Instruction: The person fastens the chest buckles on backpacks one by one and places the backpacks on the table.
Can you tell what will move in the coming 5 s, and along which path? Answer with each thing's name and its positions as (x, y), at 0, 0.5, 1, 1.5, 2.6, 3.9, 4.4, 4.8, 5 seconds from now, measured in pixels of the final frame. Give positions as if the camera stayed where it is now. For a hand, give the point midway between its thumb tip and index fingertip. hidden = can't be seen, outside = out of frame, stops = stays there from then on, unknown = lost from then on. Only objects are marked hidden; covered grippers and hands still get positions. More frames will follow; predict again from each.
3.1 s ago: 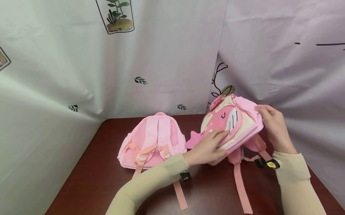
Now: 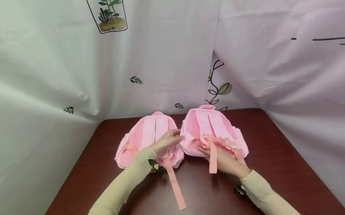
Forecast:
left hand: (182, 135) (187, 140) (188, 140) (191, 135) (223, 156) (212, 139) (200, 130) (200, 133) (201, 134)

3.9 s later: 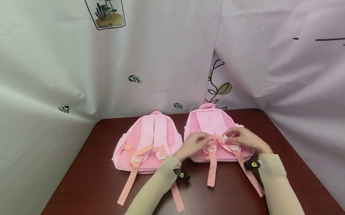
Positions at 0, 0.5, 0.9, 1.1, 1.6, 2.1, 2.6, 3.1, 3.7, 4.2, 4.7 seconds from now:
left hand: (212, 140) (199, 131) (200, 133) (201, 135) (200, 135) (200, 135) (203, 135) (213, 134) (209, 131) (206, 127) (202, 124)
right hand: (224, 140) (219, 139) (215, 140) (214, 139) (215, 140) (215, 140) (215, 137) (217, 136) (215, 143) (216, 146) (217, 147)

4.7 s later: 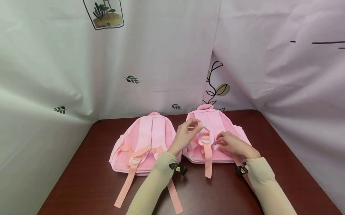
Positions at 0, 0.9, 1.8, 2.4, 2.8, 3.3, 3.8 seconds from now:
left hand: (200, 126) (207, 130) (210, 133) (211, 135) stops
right hand: (215, 148) (220, 133) (218, 135) stops

